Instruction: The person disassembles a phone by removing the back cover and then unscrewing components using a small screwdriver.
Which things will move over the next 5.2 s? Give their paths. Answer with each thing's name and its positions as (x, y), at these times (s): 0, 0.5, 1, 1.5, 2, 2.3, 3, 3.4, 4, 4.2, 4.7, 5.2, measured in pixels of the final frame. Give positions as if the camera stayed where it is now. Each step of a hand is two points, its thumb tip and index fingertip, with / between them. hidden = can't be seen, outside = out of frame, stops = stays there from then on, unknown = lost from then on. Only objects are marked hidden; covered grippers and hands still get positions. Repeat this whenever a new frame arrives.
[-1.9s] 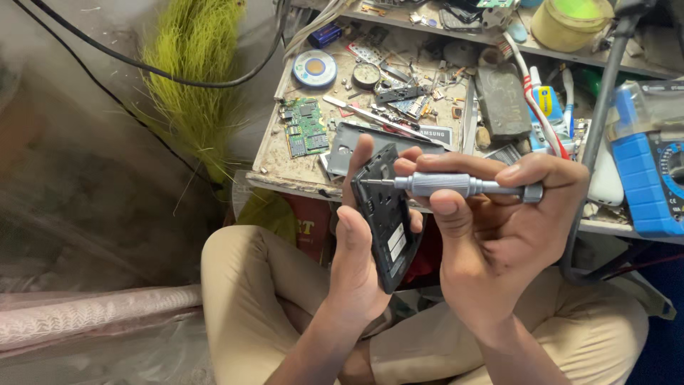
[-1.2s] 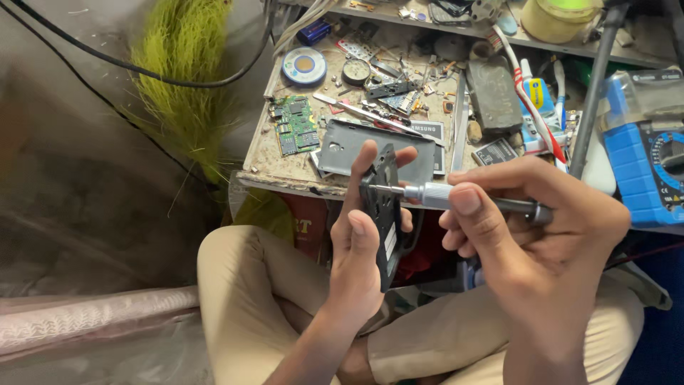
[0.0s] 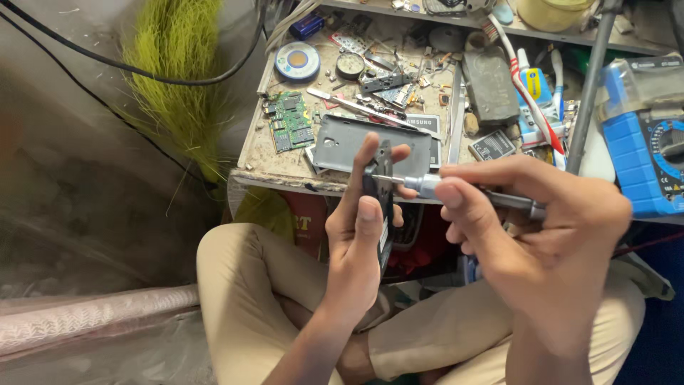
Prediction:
right hand: (449, 176)/(454, 171) (439, 172)/(446, 172) (432, 174)/(454, 156) (443, 176)/(449, 170) (441, 178)/(449, 168) (442, 178)/(448, 167) (442, 180)/(447, 169) (431, 186)/(445, 164) (424, 193)/(439, 165) (433, 189)/(462, 155) (430, 199)/(446, 171) (428, 202)/(453, 168)

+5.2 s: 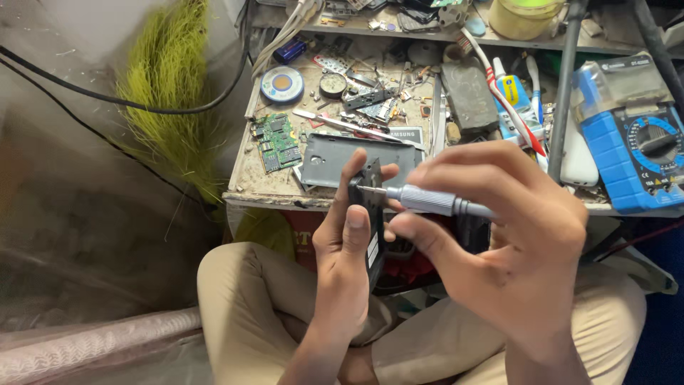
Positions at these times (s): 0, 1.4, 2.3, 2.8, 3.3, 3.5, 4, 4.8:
black smartphone body: (372, 222) (374, 221) (375, 221) (376, 220) (377, 219) (377, 220) (369, 223) (271, 214)
silver precision screwdriver: (432, 200) (437, 196) (436, 201) (438, 199) (437, 198) (436, 200) (458, 189) (416, 161)
left hand: (356, 208)/(359, 154) (359, 204)/(361, 152) (362, 205)/(361, 153) (364, 206)/(363, 153) (362, 204)/(362, 153) (364, 205)/(364, 154) (348, 204)/(357, 150) (206, 207)/(227, 143)
right hand: (404, 213)/(425, 179) (418, 188)/(439, 158) (427, 189)/(428, 173) (425, 193)/(433, 175) (417, 191)/(432, 173) (409, 203)/(427, 171) (438, 180)/(447, 160) (395, 153)/(392, 156)

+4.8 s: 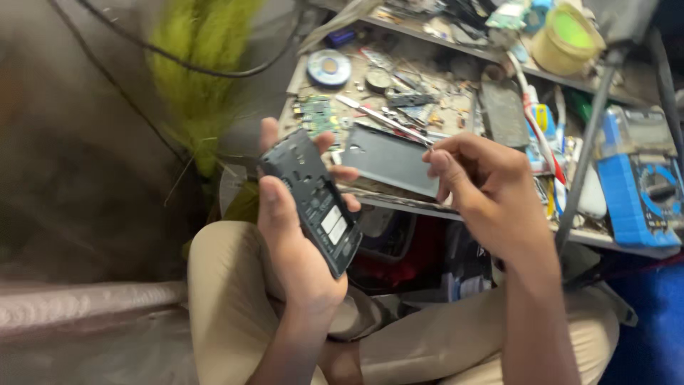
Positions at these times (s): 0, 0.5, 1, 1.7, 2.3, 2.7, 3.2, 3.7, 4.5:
black smartphone body: (314, 201) (306, 201) (316, 202) (377, 211) (384, 215) (388, 217) (400, 218) (407, 226) (411, 225)
silver precision screwdriver: (454, 171) (450, 152) (455, 135) (526, 163) (501, 194) (498, 195) (502, 201) (510, 208) (520, 207)
left hand: (262, 183)/(273, 121) (258, 173)/(278, 115) (269, 172)/(301, 117) (314, 176)/(403, 162) (327, 185)/(410, 179) (328, 187)/(417, 183) (364, 202)/(421, 192) (376, 200)/(428, 209) (385, 204)/(428, 210)
right hand: (436, 160)/(429, 163) (419, 154)/(434, 150) (440, 142)/(434, 129) (520, 188)/(535, 134) (488, 187)/(503, 175) (480, 183)/(494, 171) (491, 186)/(499, 181) (485, 197)/(496, 186) (495, 191)/(505, 182)

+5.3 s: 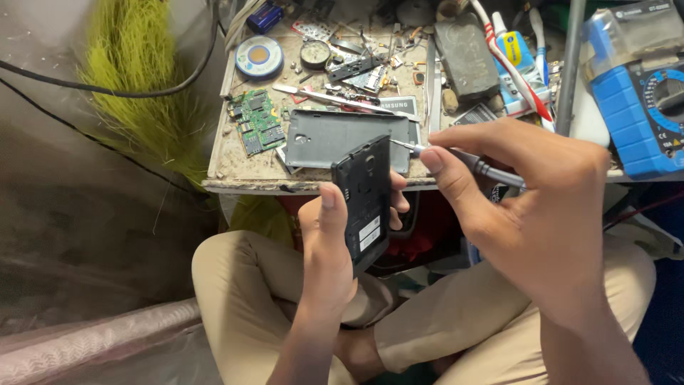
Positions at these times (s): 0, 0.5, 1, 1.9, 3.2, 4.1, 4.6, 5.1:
right hand: (428, 149)/(439, 130) (431, 168)/(425, 143) (432, 149)/(446, 135) (414, 160)/(450, 128) (444, 147)/(458, 143) (430, 174)/(449, 128) (441, 154)/(453, 141) (440, 175)/(440, 151)

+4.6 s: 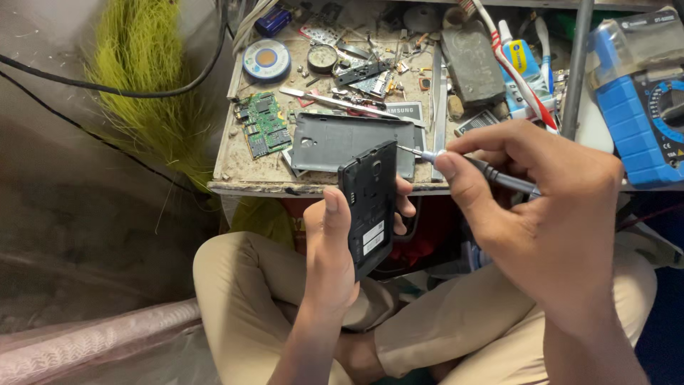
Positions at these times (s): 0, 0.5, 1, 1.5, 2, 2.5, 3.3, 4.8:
silver precision screwdriver: (471, 168) (473, 171) (474, 175) (477, 177) (474, 178) (478, 177) (477, 179) (469, 184)
right hand: (445, 158)/(458, 146) (444, 179)/(445, 156) (446, 157)/(464, 147) (453, 183)/(455, 162) (441, 158)/(466, 153) (451, 175)/(458, 156) (449, 166)/(467, 151) (442, 184)/(448, 158)

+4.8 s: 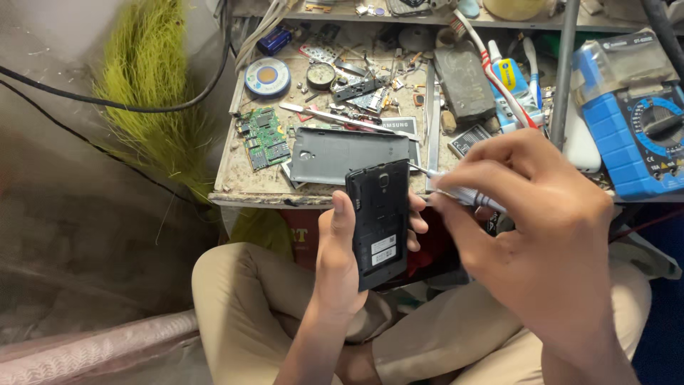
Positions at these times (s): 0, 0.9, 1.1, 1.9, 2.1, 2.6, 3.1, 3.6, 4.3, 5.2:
right hand: (440, 194)/(446, 170) (446, 192)/(452, 167) (454, 196)/(445, 181) (436, 184)/(463, 118) (441, 174)/(458, 166) (451, 200)/(450, 180) (433, 187)/(467, 177) (449, 197)/(454, 184) (450, 203)/(451, 182) (447, 186)/(460, 171)

